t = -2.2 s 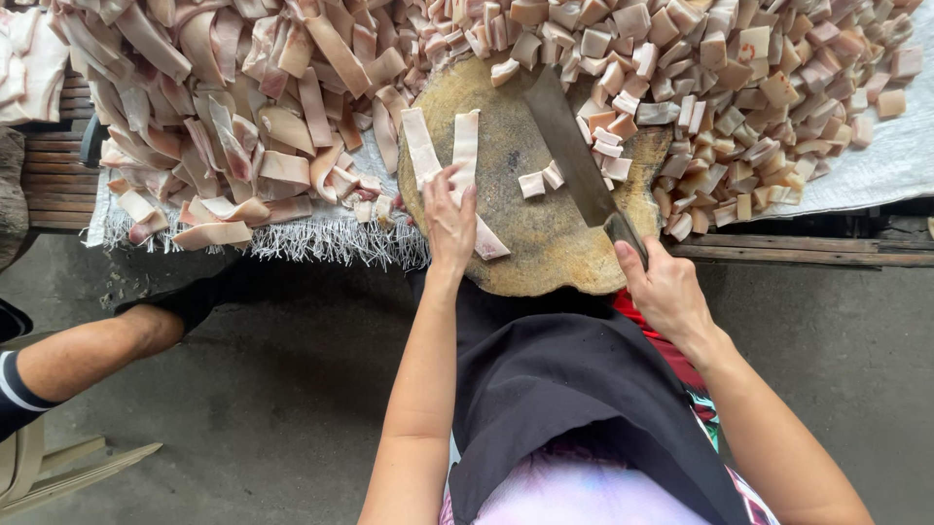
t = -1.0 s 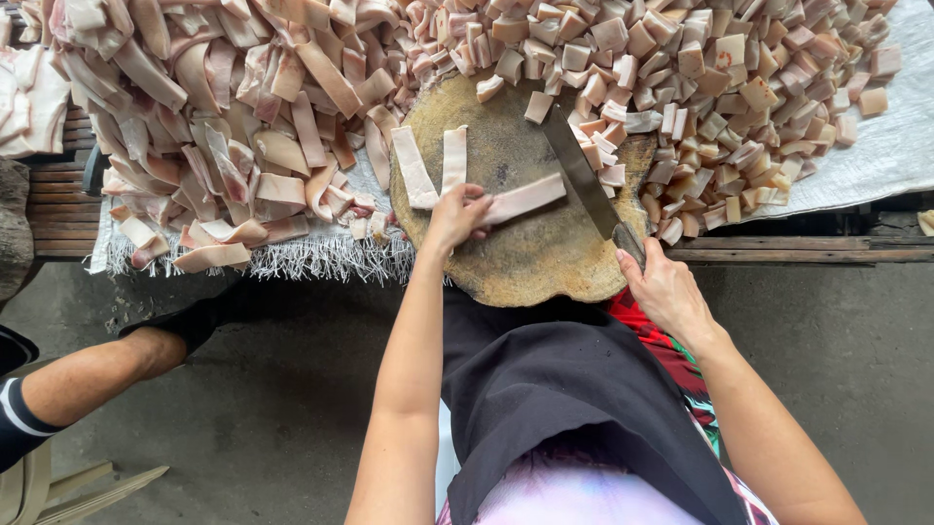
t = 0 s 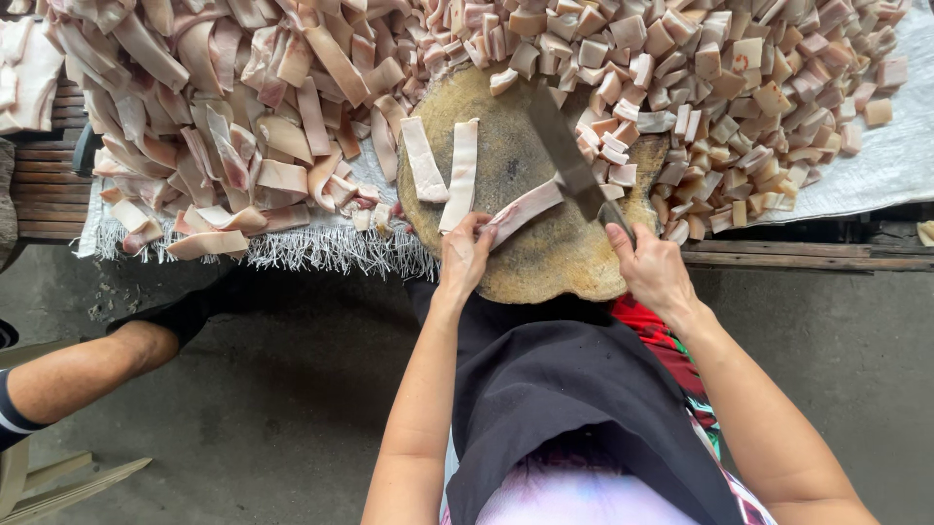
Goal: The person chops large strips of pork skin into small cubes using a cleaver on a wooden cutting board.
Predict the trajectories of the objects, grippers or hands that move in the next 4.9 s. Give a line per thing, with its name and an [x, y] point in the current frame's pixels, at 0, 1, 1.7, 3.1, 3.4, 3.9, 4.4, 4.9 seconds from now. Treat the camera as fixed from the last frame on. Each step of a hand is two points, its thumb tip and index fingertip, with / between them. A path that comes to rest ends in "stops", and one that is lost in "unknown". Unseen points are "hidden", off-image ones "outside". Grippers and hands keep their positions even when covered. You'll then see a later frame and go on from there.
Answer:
metal cleaver: [569, 160] [584, 155] [583, 160] [564, 166] [592, 159] [576, 191] [595, 174] [583, 169]
long pinkish pork skin strip: [522, 210] [536, 194] [529, 194] [527, 197] [530, 196] hidden hidden hidden
long pale pork skin strip: [461, 175] [461, 175] [461, 175] [461, 175] [461, 175] [459, 171] [518, 182] [524, 208]
left hand: [492, 229]/[488, 218] [515, 203]/[512, 194] [511, 201]/[509, 193] [531, 203]/[521, 193] [472, 199]/[468, 178] [454, 202]/[442, 184] [479, 183]/[500, 177] [481, 226]/[477, 219]
right hand: [608, 226]/[623, 241] [620, 221]/[636, 236] [624, 233]/[633, 253] [609, 230]/[613, 257] [639, 256]/[645, 270] [622, 252]/[639, 263] [630, 239]/[639, 261] [622, 239]/[631, 256]

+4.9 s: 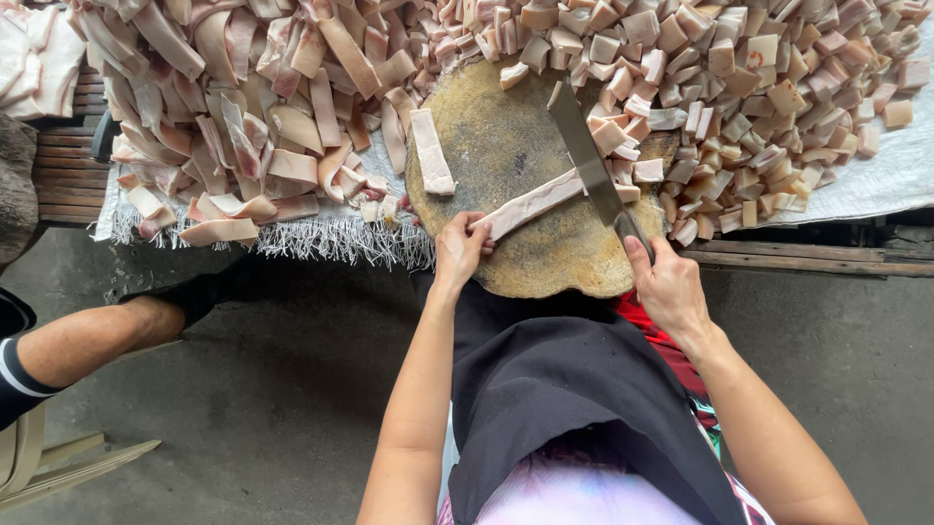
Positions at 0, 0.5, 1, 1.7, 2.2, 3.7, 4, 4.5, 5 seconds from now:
metal cleaver: [590, 168] [553, 185] [568, 114] [549, 119] [583, 146] [570, 159] [524, 220] [591, 174] [583, 176]
long pale pork skin strip: [528, 204] [509, 211] [517, 204] [521, 202] [525, 204] [512, 177] hidden hidden hidden
shorter white pork skin strip: [430, 152] [430, 152] [430, 152] [430, 152] [430, 152] [430, 152] [429, 155] [451, 146] [534, 206]
left hand: [487, 223]/[484, 216] [463, 232]/[461, 227] [477, 222]/[475, 216] [494, 212]/[493, 206] [503, 210]/[501, 205] [468, 198]/[454, 160] [424, 176]/[404, 168] [464, 168]/[452, 155] [492, 213]/[489, 205]
right hand: [627, 239]/[636, 256] [582, 245]/[605, 254] [604, 231]/[612, 234] [592, 238]/[604, 238] [618, 228]/[633, 244] [609, 244]/[617, 263] [569, 273]/[589, 278] [627, 239]/[635, 262] [614, 242]/[628, 262]

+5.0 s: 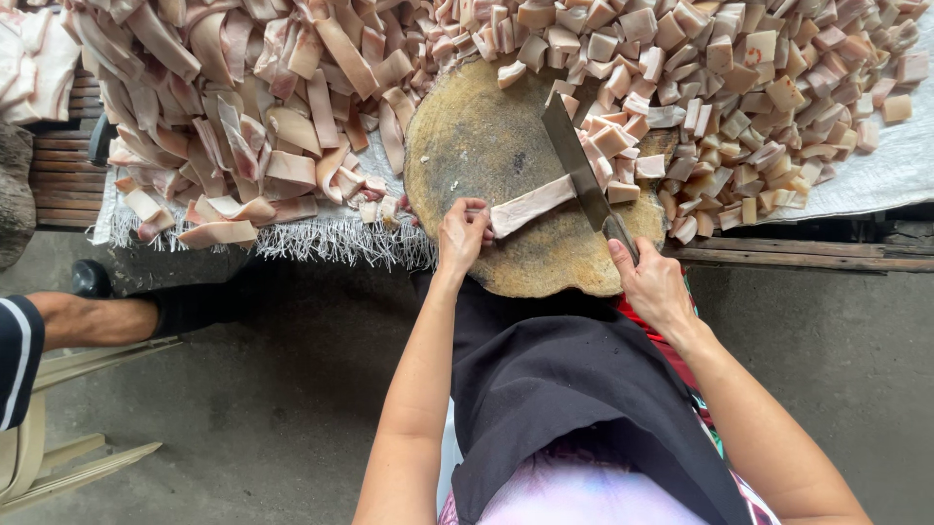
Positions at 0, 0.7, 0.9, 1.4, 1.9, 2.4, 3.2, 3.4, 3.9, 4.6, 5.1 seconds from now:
metal cleaver: [581, 175] [577, 171] [560, 141] [545, 166] [526, 181] [562, 103] [515, 168] [516, 192] [526, 171] [692, 136] [698, 95]
shorter white pork skin strip: [531, 206] [514, 202] [516, 202] [501, 210] [513, 200] [520, 195] [522, 203] [522, 203] hidden hidden hidden
bunch of pork skin cubes: hidden hidden hidden hidden [586, 161] [586, 161] [586, 161] [586, 161] [586, 161] [613, 104] [604, 29]
left hand: [490, 213]/[488, 204] [485, 210]/[478, 206] [489, 211]/[481, 206] [482, 211]/[477, 206] [489, 204]/[484, 197] [504, 198]/[500, 193] [481, 201]/[481, 186] [503, 204]/[495, 190] [504, 205]/[497, 198] [601, 137]/[644, 95] [627, 48]/outside
right hand: [611, 241]/[626, 261] [606, 240]/[623, 254] [606, 233]/[612, 238] [589, 228]/[602, 254] [559, 240]/[583, 249] [596, 222]/[596, 230] [555, 247]/[574, 250] [548, 252]/[576, 261] [563, 230]/[582, 248] [685, 224]/[683, 245] [684, 183]/[675, 208]

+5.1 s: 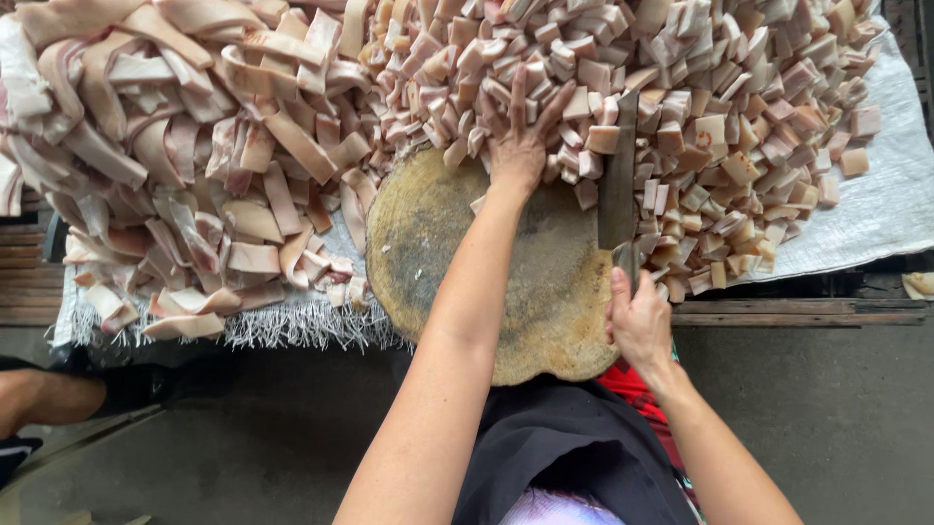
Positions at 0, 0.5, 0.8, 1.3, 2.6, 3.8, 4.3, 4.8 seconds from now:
metal cleaver: [619, 182] [516, 255] [492, 249] [511, 234] [523, 226] [546, 242] [551, 247] [499, 269]
bunch of pork skin cubes: [525, 117] [497, 155] [497, 155] hidden hidden hidden hidden hidden
wide pork skin strip with red patch: hidden hidden hidden hidden [249, 298] [502, 304] [488, 310] [488, 310]
tan and white pork skin strip: hidden hidden hidden hidden hidden [463, 317] [494, 321] [479, 312]
long pink-tipped pork skin strip: hidden hidden hidden hidden hidden [418, 352] [413, 374] [398, 335]
pointed red-streaked pork skin strip: hidden hidden hidden hidden hidden hidden [511, 326] [470, 271]
left hand: [552, 130]/[573, 84] [395, 186]/[400, 172] [394, 264]/[398, 250] [284, 167]/[202, 143] [326, 265]/[305, 199] [530, 293]/[532, 274] [506, 339]/[490, 293] [468, 293]/[454, 263]
right hand: [615, 272]/[614, 289] [564, 334]/[574, 338] [540, 304]/[556, 318] [550, 298]/[571, 296] [564, 295]/[581, 304] [575, 325]/[593, 327] [578, 326]/[598, 322] [549, 355]/[562, 364]

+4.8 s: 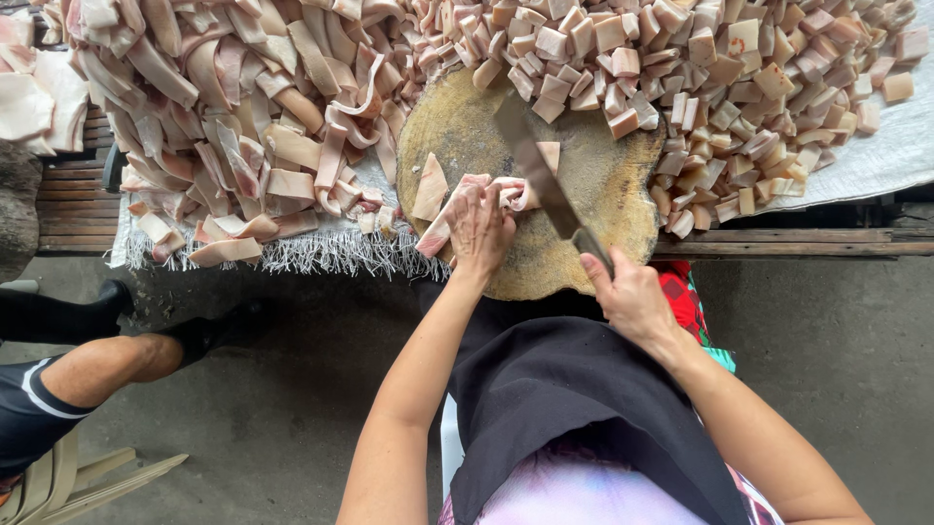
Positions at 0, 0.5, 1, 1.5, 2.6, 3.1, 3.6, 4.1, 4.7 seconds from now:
metal cleaver: [543, 178] [558, 192] [551, 182] [543, 212] [620, 186] [603, 183] [562, 181] [595, 105] [598, 113]
wide pork skin strip with red patch: [544, 166] [544, 166] [544, 166] [544, 166] [549, 160] [543, 180] [538, 194] [541, 192] [549, 193]
tan and white pork skin strip: [516, 235] [503, 228] [504, 235] [499, 235] [428, 194] stops
long pink-tipped pork skin strip: [450, 216] [432, 228] [430, 216] stops
pointed red-streaked pork skin strip: [509, 193] [484, 165] [458, 181] stops
left hand: [505, 218]/[494, 186] [498, 196]/[495, 156] [512, 253]/[490, 225] [500, 246]/[488, 228] [551, 183]/[538, 162] [514, 200]/[509, 194] [507, 202]/[507, 197] [520, 201]/[519, 195] [533, 199]/[529, 196]
right hand: [588, 260]/[598, 276] [597, 256]/[623, 265] [597, 265]/[614, 270] [590, 286]/[605, 277] [640, 264]/[661, 274] [633, 257]/[649, 265] [594, 245]/[620, 249] [633, 228]/[636, 226] [639, 219]/[639, 229]

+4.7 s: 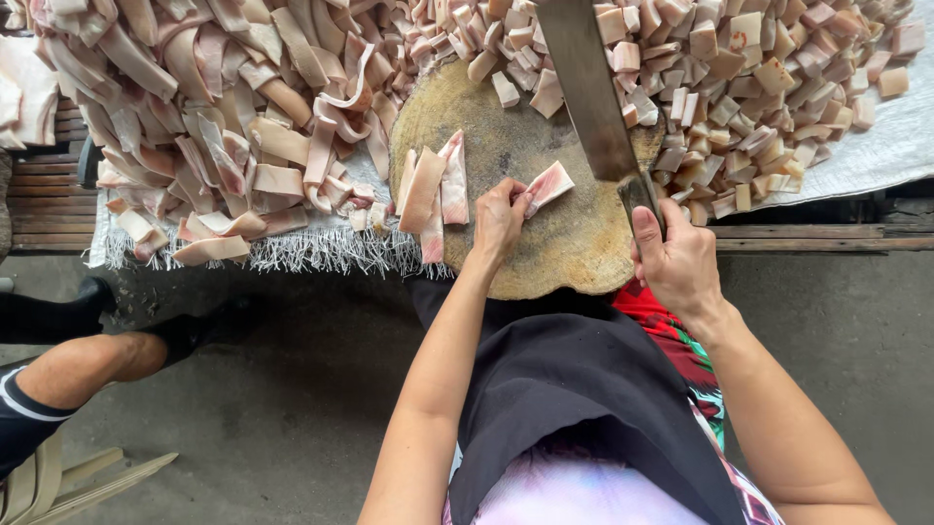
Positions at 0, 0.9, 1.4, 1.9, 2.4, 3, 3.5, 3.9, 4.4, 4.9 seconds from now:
metal cleaver: [593, 105] [543, 138] [602, 142] [581, 168] [585, 173] [591, 170] [574, 130] [554, 172] [551, 162] [579, 113]
wide pork skin strip with red patch: [544, 190] [538, 193] [518, 189] hidden hidden hidden hidden hidden hidden hidden
tan and white pork skin strip: [422, 191] [422, 191] [422, 191] [415, 202] [410, 195] [511, 189] [533, 205] [522, 207] [541, 200] [537, 205]
left hand: [527, 194]/[523, 191] [522, 194]/[518, 189] [508, 187]/[485, 166] [450, 166]/[450, 148] [420, 197]/[405, 183] [514, 218]/[499, 207] [509, 210]/[498, 208] [502, 215]/[493, 211] [522, 206]/[514, 201] [526, 205]/[517, 200]
right hand: [637, 214]/[636, 223] [593, 242]/[603, 242] [643, 231]/[636, 258] [627, 258]/[623, 275] [627, 244]/[637, 262] [622, 242]/[638, 261] [621, 241]/[632, 237] [602, 240]/[623, 249] [594, 243]/[609, 247] [622, 240]/[621, 248]

